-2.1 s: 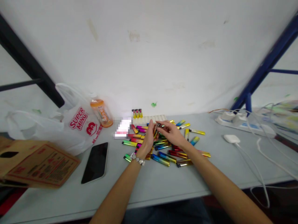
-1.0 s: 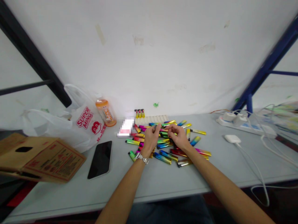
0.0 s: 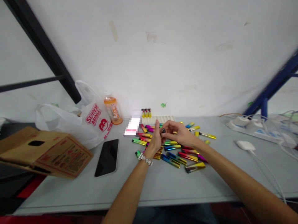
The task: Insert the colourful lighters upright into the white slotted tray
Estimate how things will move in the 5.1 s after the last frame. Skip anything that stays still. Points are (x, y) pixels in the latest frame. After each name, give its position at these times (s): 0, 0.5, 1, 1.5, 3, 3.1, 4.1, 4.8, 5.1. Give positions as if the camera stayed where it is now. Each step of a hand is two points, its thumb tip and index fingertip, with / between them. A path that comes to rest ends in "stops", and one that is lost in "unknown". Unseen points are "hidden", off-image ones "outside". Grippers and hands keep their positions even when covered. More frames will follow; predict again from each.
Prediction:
gold and silver lighter: (162, 132) (155, 124) (155, 134) (157, 115) (152, 113) stops
left hand: (157, 121)/(164, 136) (154, 123)/(155, 127) (134, 120)/(146, 122) unknown
right hand: (162, 136)/(162, 132) (155, 118)/(157, 119) (152, 139)/(158, 140) (156, 114)/(156, 111) (148, 110)/(151, 111) (149, 110)/(152, 111) (152, 112)/(152, 110) (170, 130)/(169, 132) (174, 132)/(173, 132)

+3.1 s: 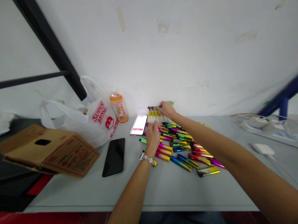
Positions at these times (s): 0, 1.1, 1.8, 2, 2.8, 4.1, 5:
gold and silver lighter: (222, 137) (222, 137) (222, 137) (222, 137) (221, 132) (178, 126) (176, 129)
right hand: (156, 108)/(159, 109) (160, 110)/(160, 108) (180, 130)/(179, 132) (185, 132)/(183, 132) (223, 135)/(217, 131) (176, 129)/(177, 129) (177, 135)/(175, 129)

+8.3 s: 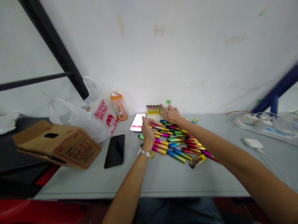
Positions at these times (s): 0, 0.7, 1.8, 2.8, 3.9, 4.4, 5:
gold and silver lighter: hidden (161, 124) (167, 128) (169, 128) (170, 116) (164, 109) (164, 109)
right hand: (162, 113)/(161, 104) (160, 125)/(163, 126) (170, 126)/(168, 128) (174, 129)/(172, 132) (172, 113)/(173, 110) (165, 108)/(164, 107) (165, 107)/(164, 107)

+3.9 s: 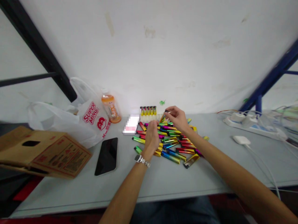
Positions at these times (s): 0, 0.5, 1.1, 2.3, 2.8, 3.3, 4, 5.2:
gold and silver lighter: (163, 117) (158, 111) stops
gold and silver lighter: (191, 161) (191, 161) (191, 161) (192, 161) (174, 127) (164, 129) stops
right hand: (165, 114)/(166, 111) (159, 109)/(158, 108) (159, 108)/(158, 108) (198, 166)/(193, 160) (172, 124)/(173, 130) (167, 122)/(159, 121) (176, 121)/(165, 128) (172, 123)/(164, 130)

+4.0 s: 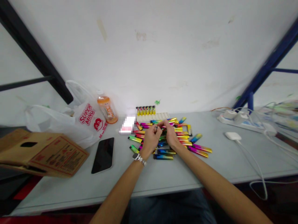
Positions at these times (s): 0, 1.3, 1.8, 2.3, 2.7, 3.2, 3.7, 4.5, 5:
gold and silver lighter: (160, 128) (159, 129) (155, 130) (157, 123) (157, 110) stops
right hand: (167, 120)/(158, 127) (164, 122)/(157, 129) (156, 131)/(153, 127) (160, 119)/(161, 117) (158, 108)/(157, 107) (157, 108)/(155, 107) (157, 112)/(156, 105) (194, 132)/(187, 132) (189, 129)/(193, 132)

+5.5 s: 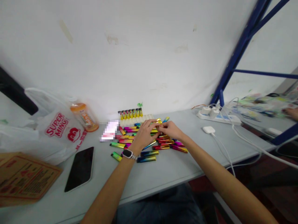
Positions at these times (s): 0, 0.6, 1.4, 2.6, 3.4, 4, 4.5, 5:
gold and silver lighter: (159, 126) (142, 129) (144, 131) (135, 135) (143, 113) stops
left hand: (157, 133)/(160, 125) (143, 131)/(143, 136) (141, 129)/(138, 140) unknown
right hand: (158, 129)/(163, 133) (143, 121)/(146, 130) (143, 127)/(145, 135) (137, 137)/(132, 132) (144, 111)/(144, 110) (143, 111)/(142, 109) (148, 115)/(145, 109) (167, 123)/(163, 123)

